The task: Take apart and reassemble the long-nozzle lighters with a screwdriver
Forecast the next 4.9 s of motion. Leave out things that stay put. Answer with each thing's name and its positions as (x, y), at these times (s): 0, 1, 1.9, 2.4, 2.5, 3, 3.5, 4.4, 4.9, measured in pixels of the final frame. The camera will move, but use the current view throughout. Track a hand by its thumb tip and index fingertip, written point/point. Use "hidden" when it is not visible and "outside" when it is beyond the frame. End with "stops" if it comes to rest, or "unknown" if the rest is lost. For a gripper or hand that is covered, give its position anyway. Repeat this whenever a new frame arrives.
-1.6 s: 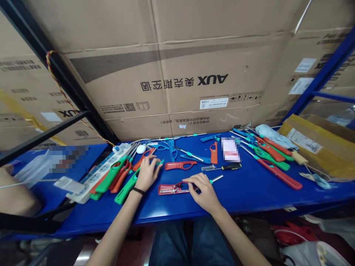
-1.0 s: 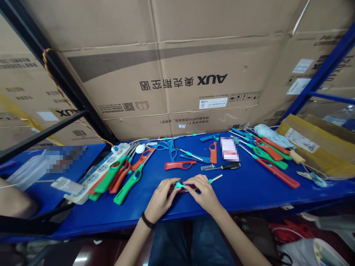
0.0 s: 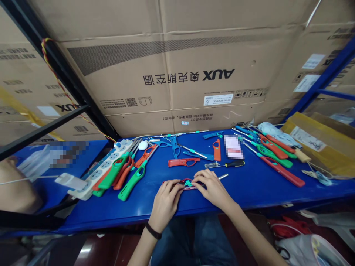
small teal trigger piece: (188, 183) (186, 184) (186, 185) (183, 185) stops
right hand: (193, 182)/(193, 184) (192, 185)/(189, 187) (194, 186)/(191, 191) (194, 193)/(184, 184) (194, 195)/(182, 187) (195, 197)/(181, 189) (192, 192)/(182, 178) (195, 192)/(193, 189) (199, 188)/(195, 189)

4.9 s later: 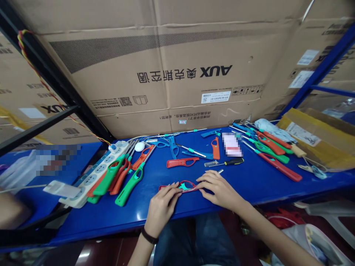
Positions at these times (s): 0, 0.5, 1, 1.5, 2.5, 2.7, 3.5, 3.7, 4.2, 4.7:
metal nozzle tube with teal collar: (219, 172) (222, 175) (225, 178) (226, 178) hidden hidden (225, 178) hidden hidden hidden
right hand: (200, 188)/(196, 189) (205, 186)/(198, 179) (204, 186)/(201, 185) (206, 186)/(203, 188) (207, 187)/(202, 189) (204, 186)/(202, 188) (203, 187)/(197, 189) (205, 188)/(198, 192) (207, 188)/(198, 190) (205, 188)/(200, 187)

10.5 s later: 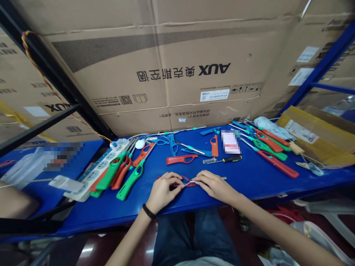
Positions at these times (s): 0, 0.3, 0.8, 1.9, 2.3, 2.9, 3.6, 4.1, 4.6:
metal nozzle tube with teal collar: (222, 179) (223, 180) hidden (223, 179) (222, 177) (210, 183) hidden hidden hidden

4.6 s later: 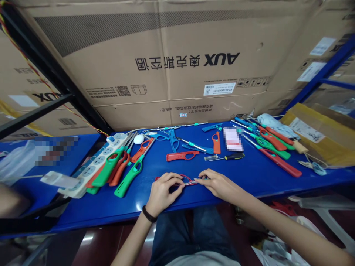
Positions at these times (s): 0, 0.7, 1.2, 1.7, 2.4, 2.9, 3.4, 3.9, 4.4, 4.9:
left hand: (183, 184)/(185, 186) (182, 186)/(183, 184) (183, 186)/(183, 186) (173, 187)/(176, 187) (175, 186)/(175, 188) (174, 184)/(174, 188) (171, 186)/(172, 190) (177, 188)/(174, 190) (182, 185)/(181, 187) (179, 187)/(179, 189)
right hand: (203, 182)/(193, 182) (193, 183)/(191, 182) (200, 183)/(194, 183) (199, 182)/(193, 181) (198, 184)/(192, 183) stops

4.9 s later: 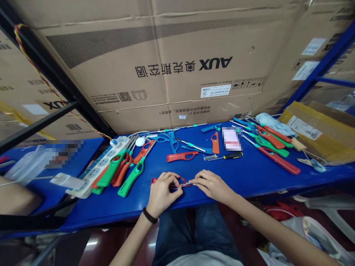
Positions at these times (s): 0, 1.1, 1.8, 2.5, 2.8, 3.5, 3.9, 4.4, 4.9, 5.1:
metal nozzle tube with teal collar: hidden hidden hidden (218, 177) (205, 178) (204, 177) (204, 177) (204, 177) hidden hidden
left hand: (179, 186)/(178, 188) (184, 183)/(181, 183) (182, 184)/(183, 184) (184, 183)/(184, 184) (182, 180)/(182, 182) (171, 187)/(172, 184) (172, 188)/(174, 184) (172, 186)/(174, 185) stops

